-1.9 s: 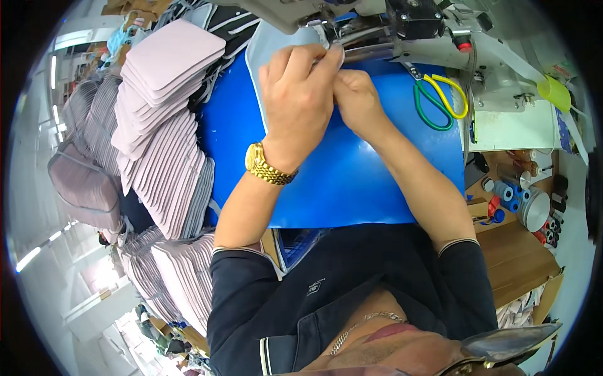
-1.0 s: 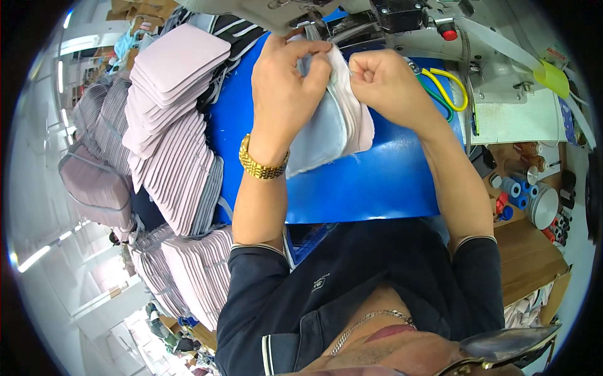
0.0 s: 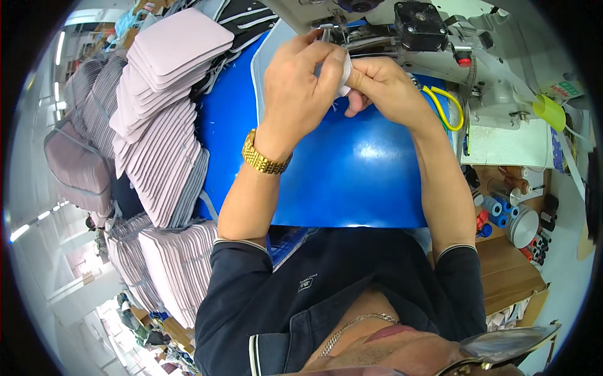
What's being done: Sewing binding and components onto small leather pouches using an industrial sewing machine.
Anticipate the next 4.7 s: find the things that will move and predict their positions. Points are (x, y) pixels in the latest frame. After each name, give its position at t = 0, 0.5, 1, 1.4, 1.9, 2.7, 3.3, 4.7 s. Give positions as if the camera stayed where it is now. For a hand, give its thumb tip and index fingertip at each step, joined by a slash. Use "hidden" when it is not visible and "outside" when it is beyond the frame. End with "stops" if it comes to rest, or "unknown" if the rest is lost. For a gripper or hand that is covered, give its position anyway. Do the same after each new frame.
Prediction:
grey-blue zippered pouch: (281, 61) (292, 61) (304, 59) (295, 63) (273, 96) (334, 138) (342, 123) (318, 78)
green and yellow scissors: (438, 103) (438, 103) (438, 103) (438, 103) (438, 103) (438, 103) (438, 103) (426, 98)
left hand: (335, 59)/(338, 48) (335, 86)/(323, 69) (317, 97)/(327, 73) (331, 91)/(344, 75) (347, 58)/(344, 51) (328, 48)/(321, 30) (318, 24)/(318, 18) (323, 33)/(318, 56)
right hand: (340, 73)/(342, 93) (324, 91)/(316, 99) (325, 88)/(312, 109) (326, 85)/(313, 106) (338, 72)/(326, 88) (346, 82)/(363, 104) (401, 79)/(402, 93) (426, 99)/(421, 78)

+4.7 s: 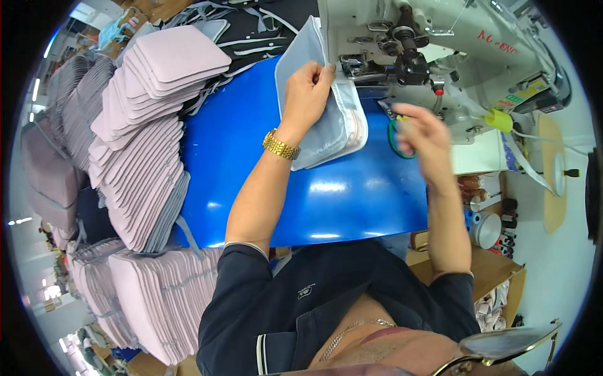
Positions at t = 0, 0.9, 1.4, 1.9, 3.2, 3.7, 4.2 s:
grey-blue zippered pouch: (322, 103) (319, 91) (304, 89) (283, 92) (209, 80) hidden hidden
left hand: (333, 66)/(323, 85) (341, 88)/(326, 103) (327, 96)/(312, 107) (320, 94)/(329, 81) (148, 115)/(150, 113) (297, 67)/(296, 59) (316, 122)/(313, 113)
right hand: (408, 121)/(403, 107) (570, 97)/(557, 95) (566, 98)/(563, 91) (567, 90)/(558, 89) (399, 185)/(396, 178) (400, 185)/(402, 175) (509, 304)/(511, 301)

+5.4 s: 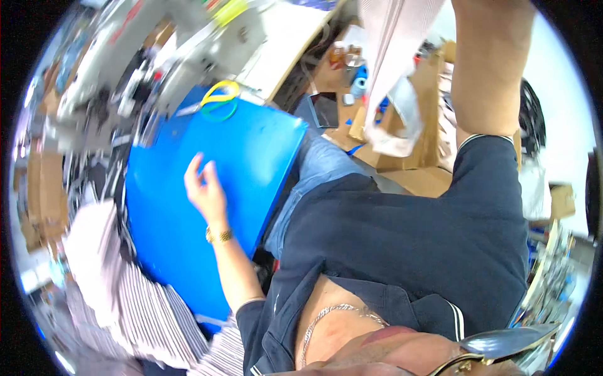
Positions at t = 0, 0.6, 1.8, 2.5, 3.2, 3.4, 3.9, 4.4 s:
pale pink zipper loop strip: (391, 66) (179, 206) (211, 192) (168, 178) (193, 176) (190, 169) (189, 160) (208, 163)
pink panel with grey-blue lining: (92, 235) (92, 235) (92, 235) (92, 235) (86, 231) (86, 233) (83, 234) (195, 222)
left hand: (213, 165)/(201, 155) (193, 243)/(201, 232) (202, 250)/(186, 255) (109, 239)/(120, 236) (98, 241)/(98, 239) (96, 244)/(95, 245) (82, 248)/(81, 256) (238, 197)/(231, 193)

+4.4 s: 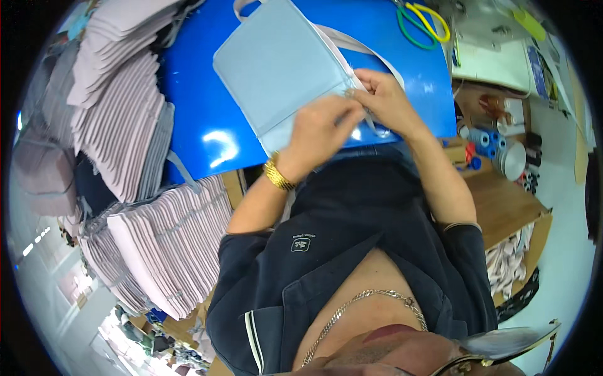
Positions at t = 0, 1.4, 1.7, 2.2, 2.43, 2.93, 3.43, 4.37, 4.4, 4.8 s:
pale pink zipper loop strip: (358, 49) (332, 58) (337, 61) (327, 58) (338, 44) (440, 60) (393, 67) (326, 19) (326, 20) (338, 18)
pink panel with grey-blue lining: (283, 80) (297, 124) (291, 122) (291, 100) (294, 73) (325, 4) outside outside outside outside
left hand: (354, 110)/(352, 100) (337, 95)/(335, 88) (304, 74)/(301, 74) (292, 53)/(291, 53) (294, 22)/(292, 20) outside outside outside outside outside
right hand: (347, 92)/(341, 84) (340, 110)/(340, 108) (343, 112)/(346, 114) (350, 102)/(348, 101) (362, 74)/(358, 75) (406, 21)/(402, 34) (373, 5)/(358, 12) outside outside outside

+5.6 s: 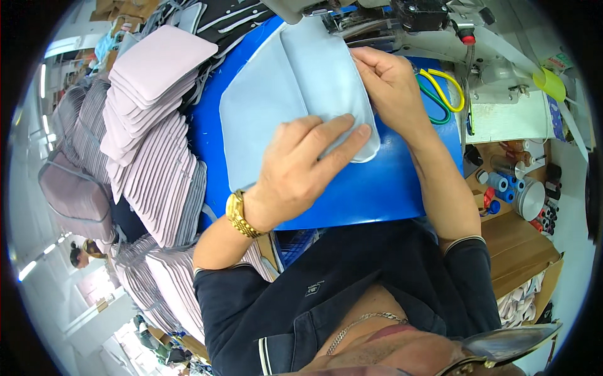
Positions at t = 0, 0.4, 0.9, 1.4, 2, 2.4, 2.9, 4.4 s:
pale pink zipper loop strip: (355, 109) (358, 105) (349, 87) (350, 91) (363, 98) hidden hidden (357, 162)
pink panel with grey-blue lining: (292, 99) (275, 73) (293, 36) (241, 102) (323, 120) (314, 133) (296, 98) (294, 126)
left hand: (328, 151)/(361, 131) (314, 97)/(344, 76) (295, 65)/(331, 42) (311, 69)/(334, 45) (373, 221)/(372, 168) (350, 234)/(378, 219) (324, 169)/(366, 152) (338, 64)/(341, 49)
right hand: (349, 60)/(337, 57) (348, 61)/(335, 52) (346, 64)/(333, 52) (344, 62)/(335, 54) (345, 64)/(330, 55) (346, 62)/(328, 53) (345, 64)/(329, 55) (348, 63)/(345, 67)

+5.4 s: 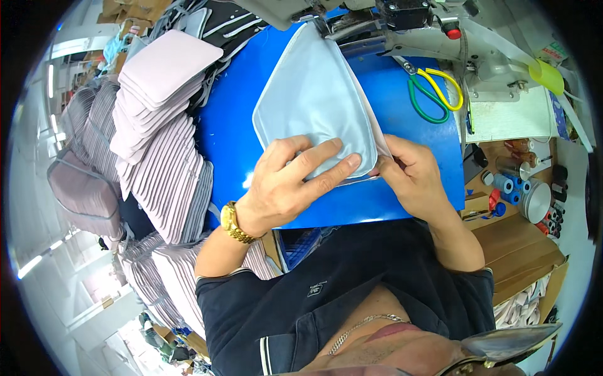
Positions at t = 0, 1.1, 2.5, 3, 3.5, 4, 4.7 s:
pale pink zipper loop strip: (377, 136) (334, 90) hidden hidden hidden hidden hidden
pink panel with grey-blue lining: (311, 103) (265, 83) (315, 115) (311, 115) (294, 101) (288, 69) (300, 64)
left hand: (322, 175)/(352, 158) (295, 69)/(322, 47) (264, 137)/(275, 130) (278, 147)/(284, 135) (257, 131)/(260, 121) (250, 94)/(256, 87) (334, 110)/(337, 76)
right hand: (380, 160)/(362, 145) (342, 62)/(349, 74) (368, 95)/(363, 110) (385, 123)/(404, 138) (361, 106)/(378, 124) unknown

